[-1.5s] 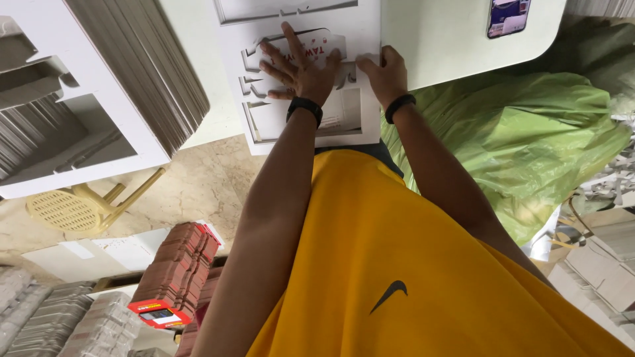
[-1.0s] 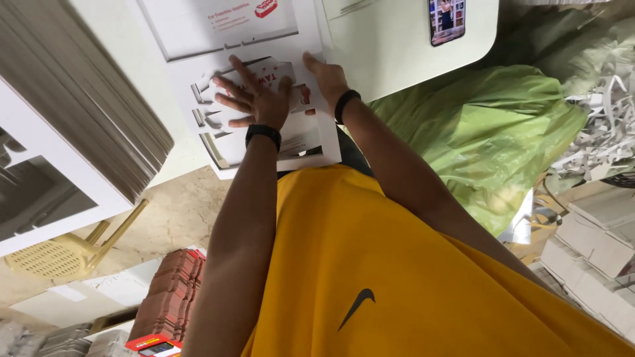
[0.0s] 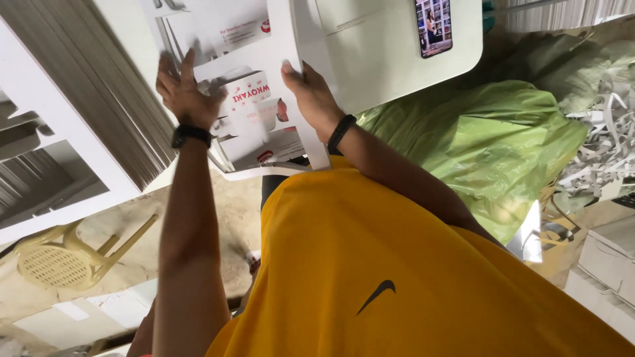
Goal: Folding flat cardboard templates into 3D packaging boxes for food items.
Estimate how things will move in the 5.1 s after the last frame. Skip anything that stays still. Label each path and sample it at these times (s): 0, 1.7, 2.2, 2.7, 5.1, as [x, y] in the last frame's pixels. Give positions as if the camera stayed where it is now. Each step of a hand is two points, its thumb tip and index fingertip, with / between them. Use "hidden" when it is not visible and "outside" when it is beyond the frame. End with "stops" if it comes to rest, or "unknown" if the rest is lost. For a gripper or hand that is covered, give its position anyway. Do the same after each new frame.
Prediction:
white cardboard frame with cut-out holes: [233, 62] [108, 94] outside outside outside
right hand: [283, 63]/[285, 83] [63, 75]/outside outside outside [299, 156]/[313, 156]

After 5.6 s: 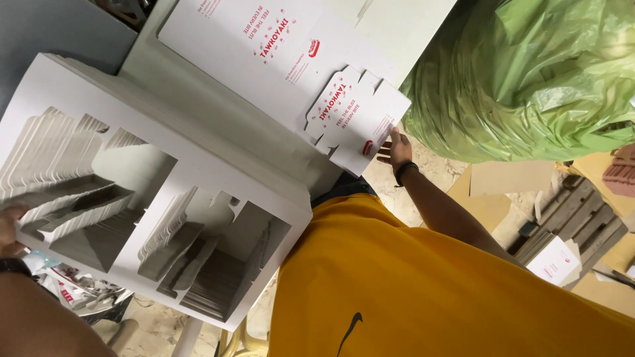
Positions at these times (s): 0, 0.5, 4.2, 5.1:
right hand: [395, 126]/[391, 133] [378, 122]/[375, 121] unknown

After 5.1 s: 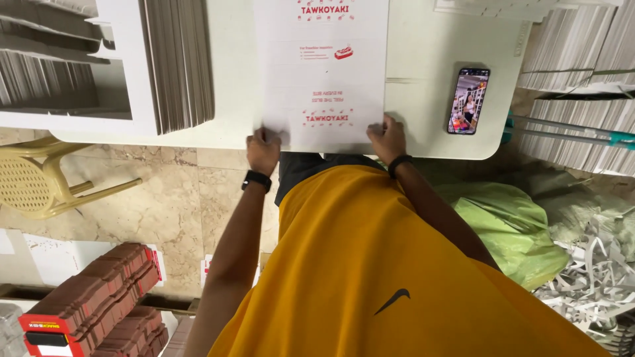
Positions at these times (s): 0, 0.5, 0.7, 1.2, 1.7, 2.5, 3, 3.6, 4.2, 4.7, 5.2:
bunch of large printed Tawkoyaki cardboard sheets: [323, 15] [324, 39] [323, 46] [317, 56] [320, 41] [320, 19] [315, 25] [322, 24] stops
left hand: [277, 141]/[264, 130] [277, 149]/[259, 129] [275, 155]/[260, 131] [270, 149]/[254, 129] [260, 135]/[250, 128] [264, 128]/[251, 125] [265, 131]/[259, 124] [272, 129]/[259, 128] [262, 128]/[253, 123] [277, 119]/[269, 114] [274, 117]/[264, 115]
right hand: [366, 131]/[377, 121] [363, 153]/[382, 122] [367, 150]/[382, 122] [362, 152]/[376, 122] [355, 152]/[376, 122] [346, 145]/[374, 123] [347, 142]/[373, 128] [357, 142]/[366, 131] [355, 139]/[369, 128] [363, 137]/[373, 128] [367, 120]/[375, 113]

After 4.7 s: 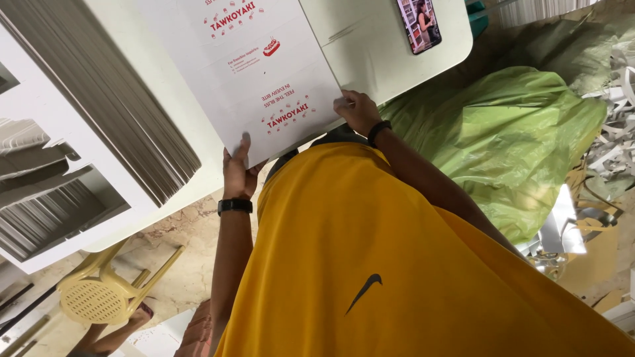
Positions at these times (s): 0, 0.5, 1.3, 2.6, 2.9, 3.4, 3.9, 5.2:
bunch of large printed Tawkoyaki cardboard sheets: [234, 24] [233, 27] [244, 34] [242, 43] [249, 43] [248, 39] [240, 37] [254, 41]
left hand: [247, 136]/[240, 136] [245, 136]/[238, 138] [248, 151]/[237, 150] [264, 168]/[236, 151] [261, 167]/[240, 157] [263, 166]/[242, 159] [224, 127]/[230, 130] [213, 84]/[202, 64]
right hand: [336, 106]/[341, 93] [330, 90]/[334, 78] [327, 101]/[336, 86] [329, 122]/[334, 86] [338, 124]/[339, 88] [336, 124]/[339, 88] [354, 67]/[347, 61] outside/[308, 7]

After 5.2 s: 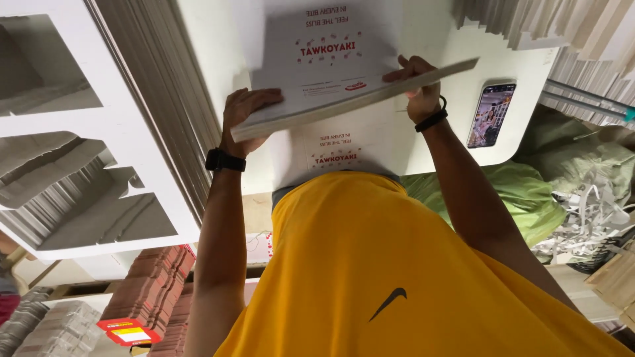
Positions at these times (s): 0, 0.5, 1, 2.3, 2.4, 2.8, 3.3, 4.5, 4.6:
bunch of large printed Tawkoyaki cardboard sheets: [342, 97] [326, 31] [328, 42] [332, 45] [334, 44] [341, 117] [349, 157] [328, 86] [330, 83]
left hand: [282, 120]/[280, 97] [281, 82]/[273, 67] [264, 63]/[267, 65] [273, 80]/[243, 96] [273, 91]/[253, 101] [283, 141]/[268, 118] [277, 184]/[273, 178] [292, 195]/[271, 172] [292, 193]/[270, 171]
right hand: [413, 82]/[405, 81] [409, 24]/[409, 35] [398, 18]/[396, 32] [406, 42]/[412, 65] [407, 54]/[408, 74] [402, 106]/[410, 85] [485, 143]/[438, 133] [374, 186]/[393, 154] [374, 185]/[392, 156]

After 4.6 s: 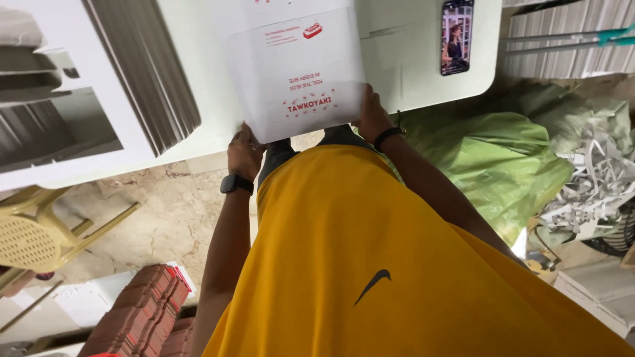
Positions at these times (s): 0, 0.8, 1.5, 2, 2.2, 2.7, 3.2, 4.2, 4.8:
bunch of large printed Tawkoyaki cardboard sheets: [288, 10] [287, 22] [283, 15] [278, 8] [279, 7] [275, 8] [276, 9] [275, 46] [268, 79]
left hand: [268, 147]/[243, 125] [256, 122]/[245, 114] [237, 71]/[232, 77] [248, 56]/[240, 64] [250, 62]/[238, 70] [248, 71]/[235, 74] [249, 71]/[233, 81] [242, 137]/[227, 138] [268, 133]/[273, 137]
right hand: [352, 125]/[364, 86] [363, 118]/[367, 83] [293, 72]/[291, 76] [246, 68]/[262, 78] [246, 68]/[260, 78] [246, 67]/[259, 74] [248, 68]/[260, 74] [282, 51]/[284, 65] [279, 135]/[263, 75]

